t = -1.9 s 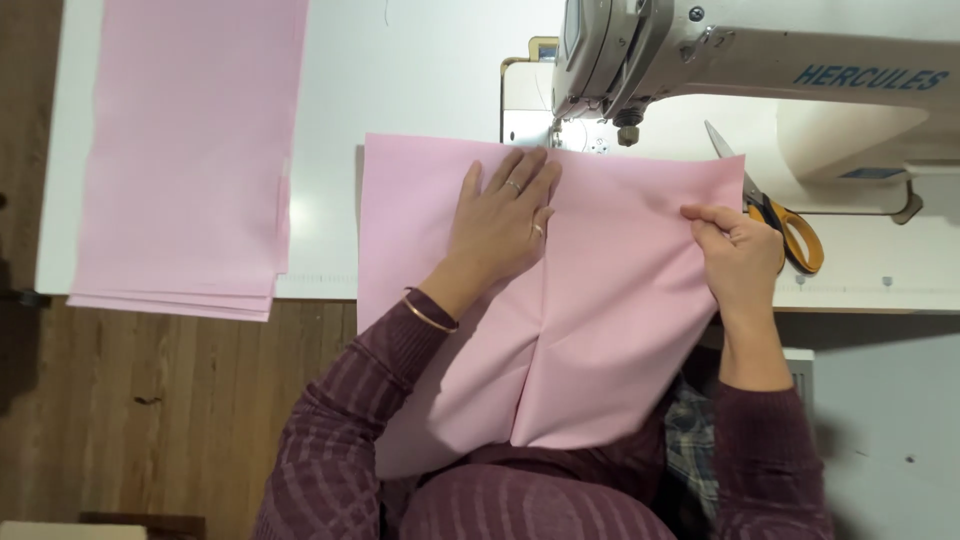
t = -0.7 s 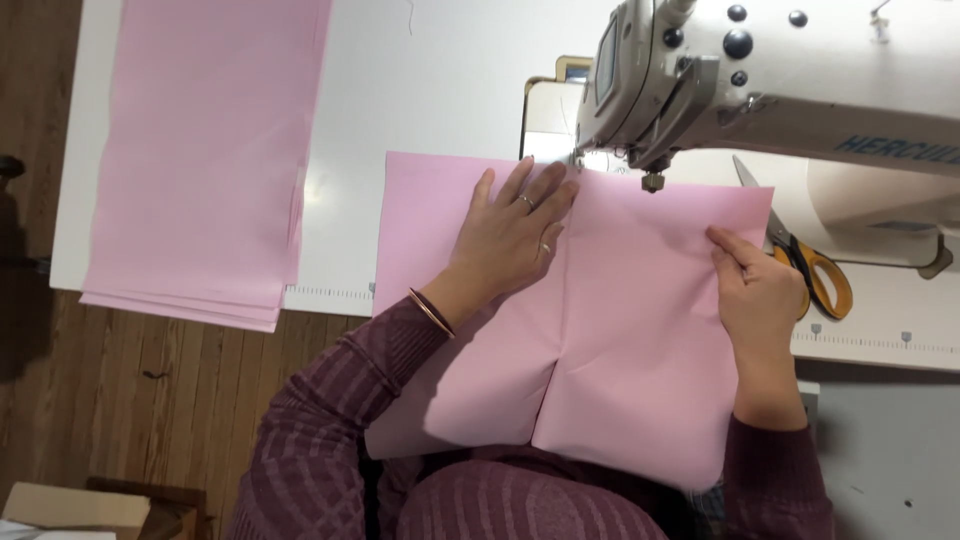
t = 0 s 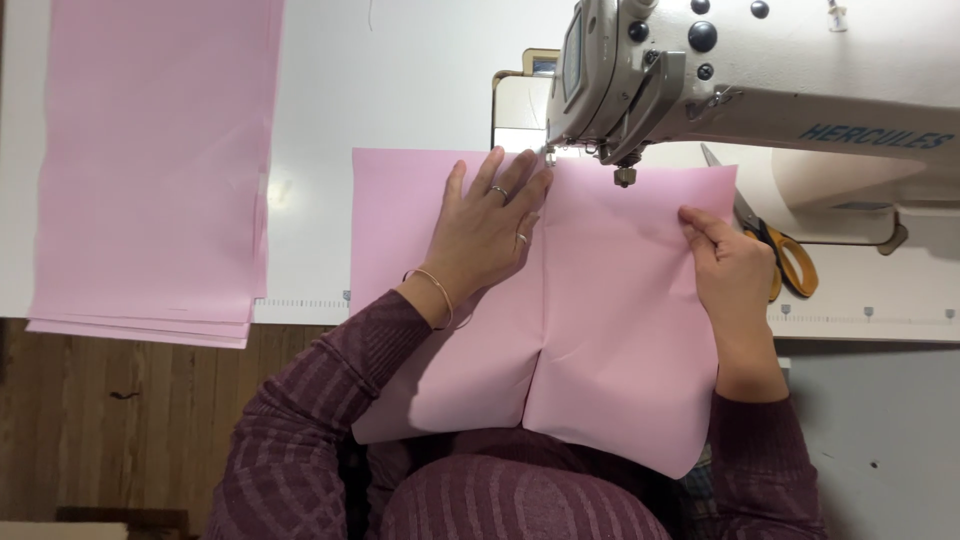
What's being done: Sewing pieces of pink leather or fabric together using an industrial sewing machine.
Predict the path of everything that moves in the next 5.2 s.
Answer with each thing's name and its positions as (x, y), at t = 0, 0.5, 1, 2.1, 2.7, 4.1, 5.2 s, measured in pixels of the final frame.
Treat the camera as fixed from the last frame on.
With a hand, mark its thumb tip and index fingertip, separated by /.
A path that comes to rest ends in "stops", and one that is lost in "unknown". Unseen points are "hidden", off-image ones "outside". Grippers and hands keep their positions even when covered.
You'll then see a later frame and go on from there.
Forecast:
pink fabric panel with center seam: (540, 300) (538, 314) (533, 299) (554, 292) (520, 317) (537, 298) (530, 299)
left hand: (530, 219)/(548, 173) (519, 225)/(541, 180) (518, 221)/(543, 179) (377, 285)/(388, 281) (508, 316)/(513, 296) (531, 313)/(541, 275) (518, 258)/(523, 205)
right hand: (692, 228)/(690, 212) (866, 250)/(926, 210) (856, 259)/(893, 225) (730, 347)/(742, 343) (682, 338)/(650, 324) (608, 275)/(601, 230) (535, 252)/(545, 194)

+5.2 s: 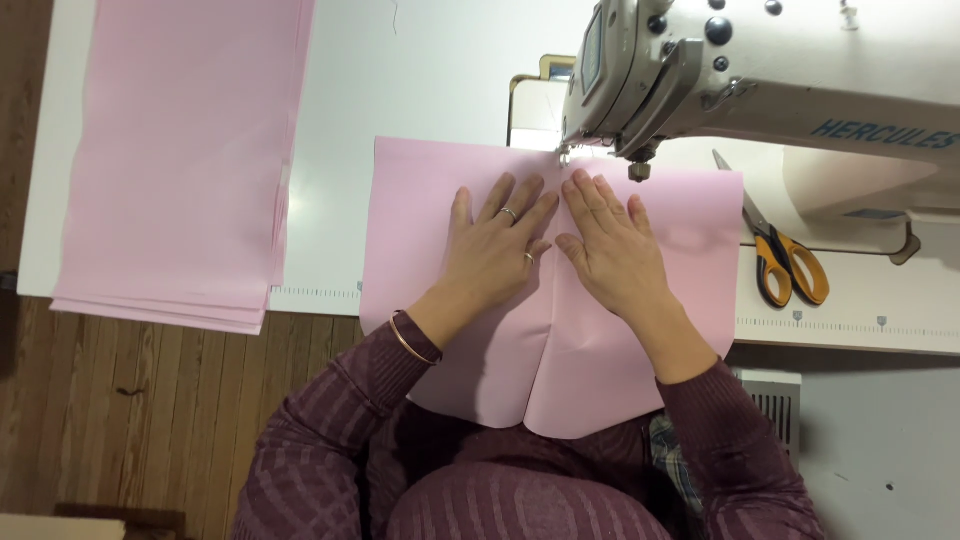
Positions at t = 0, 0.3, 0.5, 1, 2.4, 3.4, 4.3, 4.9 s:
pink fabric panel with center seam: (552, 285) (556, 291) (558, 290) (560, 280) (558, 252) (561, 250) (567, 256) (574, 230)
orange-handled scissors: (773, 240) (773, 240) (773, 240) (773, 240) (778, 241) (848, 291) stops
left hand: (542, 244)/(550, 191) (561, 236)/(554, 183) (563, 236)/(556, 184) (570, 240)/(553, 177) (564, 202)/(553, 125) (510, 287)/(526, 261) (559, 310)/(557, 305) (452, 261)/(438, 229)
right hand: (559, 239)/(572, 182) (579, 180)/(584, 154) (588, 169)/(603, 171) (602, 156)/(616, 151) (632, 139)/(628, 131) (741, 309)/(748, 307) (701, 249)/(732, 237) (723, 256)/(734, 259)

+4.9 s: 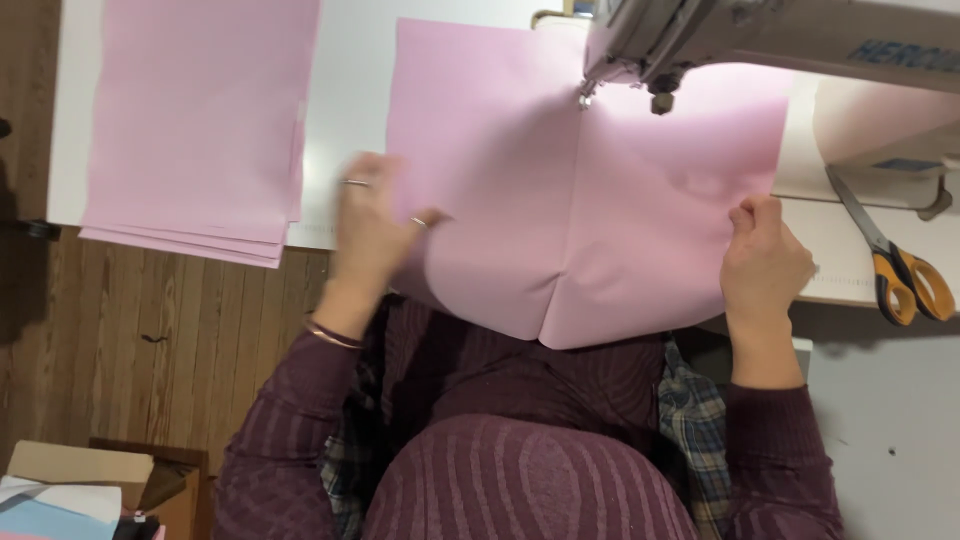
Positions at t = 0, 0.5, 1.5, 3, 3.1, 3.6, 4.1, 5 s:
pink fabric panel with center seam: (574, 187) (556, 186) (558, 156) (558, 150) (554, 155) (545, 172) (546, 160) (545, 105)
left hand: (448, 222)/(434, 189) (413, 201)/(386, 215) (402, 136)/(384, 134) (534, 231)/(548, 211) (519, 237)/(550, 215) (509, 227)/(550, 212) (530, 240)/(550, 222) (517, 200)/(547, 180)
right hand: (734, 213)/(746, 216) (712, 192)/(726, 194) (728, 121)/(736, 134) (573, 290)/(544, 273) (574, 291)/(543, 266) (555, 285)/(536, 254) (559, 286)/(540, 277) (545, 276)/(538, 256)

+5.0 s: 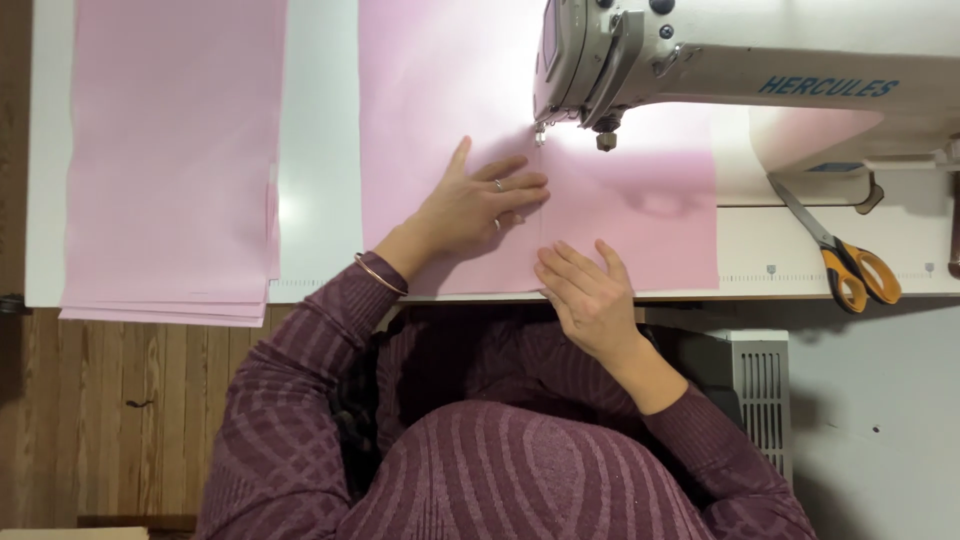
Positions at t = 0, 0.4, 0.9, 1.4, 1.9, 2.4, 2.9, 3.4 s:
pink fabric panel with center seam: (540, 127) (539, 110) (540, 71) (542, 18) outside outside outside outside
left hand: (517, 216)/(544, 196) (524, 189)/(540, 180) (530, 149)/(547, 143) (525, 90)/(523, 72) (523, 47)/(522, 34) (540, 55)/outside (530, 56)/outside (532, 46)/(527, 7)
right hand: (546, 285)/(539, 267) (545, 269)/(535, 249) (536, 250)/(543, 210) (547, 183)/(545, 143) (571, 181)/(568, 140) (819, 218)/(872, 178) (806, 224)/(807, 199) (810, 214)/(823, 177)

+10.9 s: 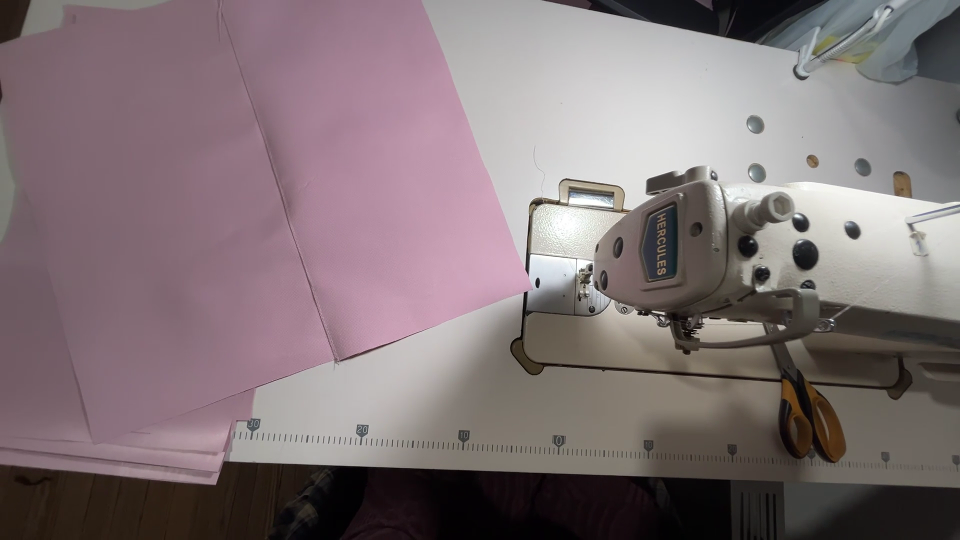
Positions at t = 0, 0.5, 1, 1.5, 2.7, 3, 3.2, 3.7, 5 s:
small metal bobbin case: hidden hidden (562, 522) outside outside outside hidden hidden hidden
left hand: (501, 466)/(501, 451) (515, 506)/(509, 490) (550, 530)/(542, 513) outside outside outside (396, 463)/(406, 448) (427, 370)/(434, 358) (506, 449)/(521, 431)
right hand: (925, 423)/(935, 414) (875, 449)/(888, 440) outside outside (524, 434)/(518, 438) outside outside/(598, 534) (687, 398)/(685, 404) (672, 411)/(676, 423)

